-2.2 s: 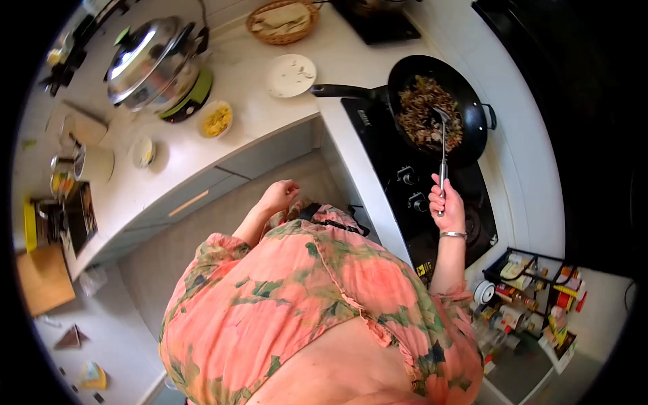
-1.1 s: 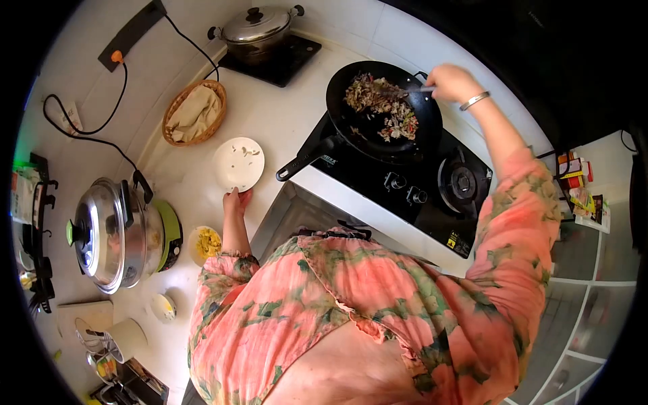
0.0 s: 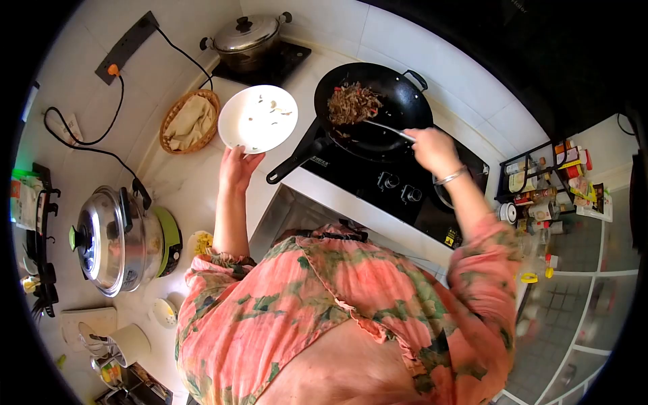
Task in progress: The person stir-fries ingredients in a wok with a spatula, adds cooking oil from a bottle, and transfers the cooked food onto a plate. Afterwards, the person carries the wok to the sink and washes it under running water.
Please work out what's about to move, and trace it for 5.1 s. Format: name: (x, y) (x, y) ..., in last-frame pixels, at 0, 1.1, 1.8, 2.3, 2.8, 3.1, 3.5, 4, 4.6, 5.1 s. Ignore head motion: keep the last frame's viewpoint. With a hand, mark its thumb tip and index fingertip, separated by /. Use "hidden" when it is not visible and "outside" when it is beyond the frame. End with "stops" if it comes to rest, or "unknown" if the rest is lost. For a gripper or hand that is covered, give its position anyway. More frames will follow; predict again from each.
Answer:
metal spatula: (388, 129) (438, 111) (408, 116) (392, 115) (445, 113) (395, 85) (430, 140) (390, 122) (434, 118) (409, 133)
white plate: (258, 119) (335, 104) (342, 101) (331, 101) (285, 95) (272, 105) (267, 105) (273, 98) (360, 98) (356, 97)
stir-fried meat and vegetables: (352, 103) (393, 62) (344, 96) (334, 98) (285, 97) (272, 108) (267, 109) (274, 102) (358, 97) (352, 102)
left hand: (240, 147)/(241, 135) (315, 119)/(310, 107) (332, 120)/(322, 104) (326, 116)/(315, 103) (272, 119)/(269, 107) (258, 129)/(259, 118) (254, 129)/(254, 118) (259, 119)/(261, 108) (343, 114)/(342, 100) (342, 114)/(341, 103)
right hand: (426, 141)/(416, 130) (470, 160)/(469, 139) (462, 159)/(443, 146) (444, 151)/(428, 137) (479, 110)/(472, 102) (435, 91)/(426, 84) (474, 127)/(463, 122) (421, 147)/(418, 135) (466, 168)/(467, 148) (446, 188)/(445, 169)

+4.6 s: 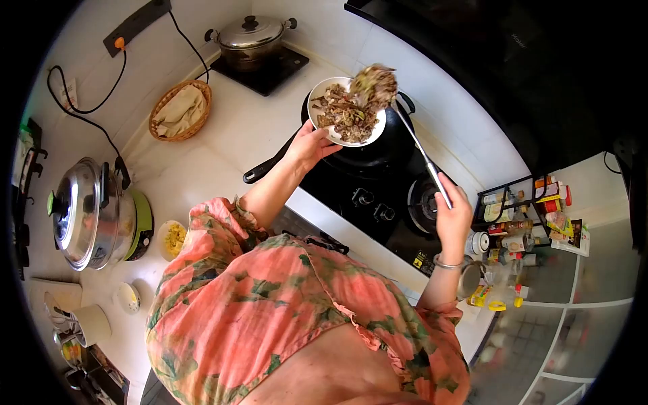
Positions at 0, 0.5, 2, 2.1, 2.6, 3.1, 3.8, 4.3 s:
metal spatula: (415, 140) (386, 150) (374, 145) (374, 139) (399, 133) (393, 113) (389, 122) (397, 109)
white plate: (346, 111) (343, 111) (266, 103) (269, 101) (285, 100) (308, 100) (257, 108) (251, 116)
stir-fried meat and vegetables: (345, 111) (339, 115) (265, 107) (269, 104) (284, 103) (307, 103) (257, 111) (252, 118)
left hand: (328, 125)/(329, 112) (327, 125)/(328, 114) (248, 123)/(252, 112) (250, 120)/(254, 109) (267, 114)/(269, 104) (288, 114)/(290, 103) (240, 128)/(244, 118) (237, 134)/(239, 126)
right hand: (440, 191)/(444, 172) (418, 208)/(419, 190) (416, 156)/(409, 150) (406, 157)/(402, 148) (421, 168)/(423, 154) (426, 177)/(426, 160) (418, 126)/(416, 122) (429, 96)/(421, 90)

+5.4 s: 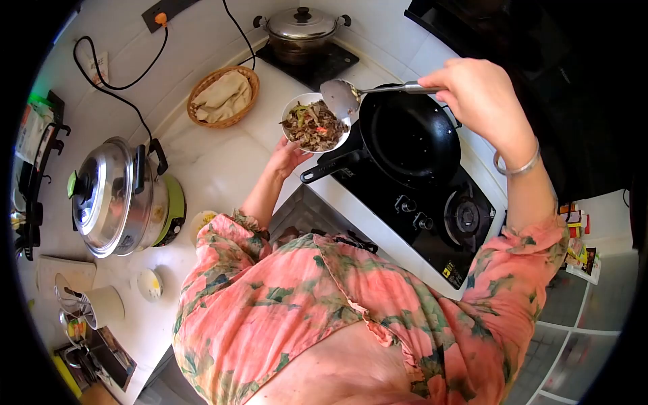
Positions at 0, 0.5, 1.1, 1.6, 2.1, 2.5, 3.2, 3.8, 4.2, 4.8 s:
black wok: (409, 135) (409, 135) (409, 135) (411, 136) (407, 146) (346, 221) (151, 378) (118, 384) (106, 368) (109, 357)
metal spatula: (382, 89) (436, 150) (417, 170) (407, 173) stops
white plate: (316, 123) (290, 135) (285, 138) (285, 145) stops
stir-fried meat and vegetables: (314, 126) (289, 137) (284, 140) (283, 146) stops
left hand: (300, 140)/(299, 127) (284, 152)/(281, 144) (279, 152)/(283, 156) (342, 175)/(340, 175) (342, 234)/(340, 213) (307, 359)/(308, 342) outside outside (131, 404)/(130, 404) (129, 400)/(129, 397)
right hand: (443, 90)/(434, 79) (464, 183)/(463, 172) (430, 206)/(435, 193) (402, 204)/(380, 206) (347, 195)/(334, 196) (304, 341)/(293, 330) outside outside (127, 404)/(128, 404) (127, 395)/(128, 392)

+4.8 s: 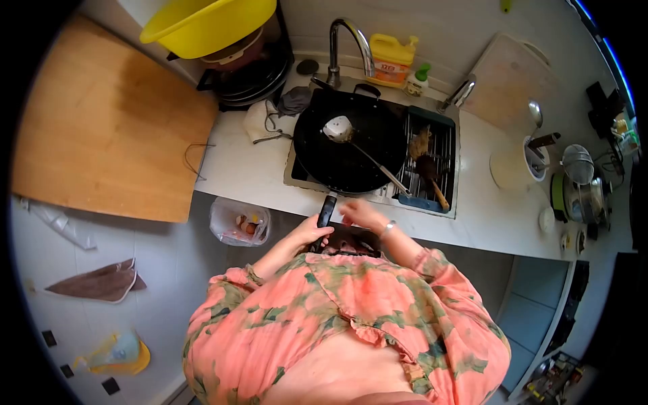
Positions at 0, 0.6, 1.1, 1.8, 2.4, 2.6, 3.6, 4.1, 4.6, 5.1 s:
metal spatula: (367, 156) (364, 161) (354, 194) (348, 195) (347, 169) (348, 170) (358, 172) (361, 161) (335, 173) (334, 180)
wooden-handled pot brush: (431, 179) (431, 179) (431, 179) (431, 179) (431, 179) (431, 179) (435, 178) (432, 177) (368, 146) (356, 151)
left hand: (333, 223)/(331, 218) (327, 87)/(317, 71) (338, 117)/(328, 97) (326, 212)/(318, 192) (329, 181)/(326, 165) (332, 152)/(329, 136) (343, 109)/(337, 110) (358, 182)/(364, 192) (327, 179)/(330, 188) (324, 189)/(331, 199)
right hand: (335, 212)/(336, 210) (382, 198)/(377, 186) (358, 220)/(359, 217) (354, 225)/(355, 216) (344, 211)/(355, 189) (345, 212)/(356, 188) (437, 199)/(447, 185) (439, 191)/(443, 184) (398, 155)/(393, 146) (375, 142)/(368, 140)

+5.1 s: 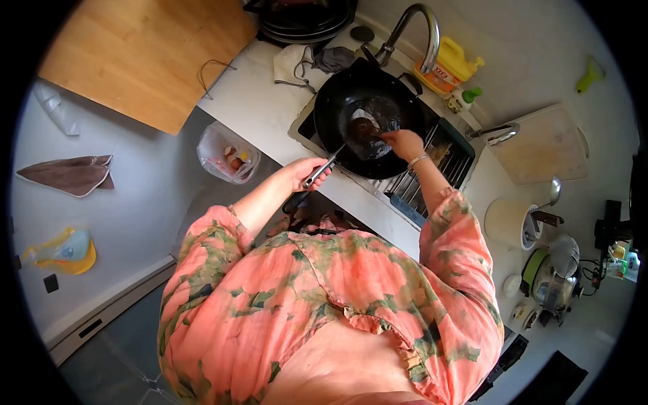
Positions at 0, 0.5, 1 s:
wooden-handled pot brush: (371, 133) (369, 131) (387, 133)

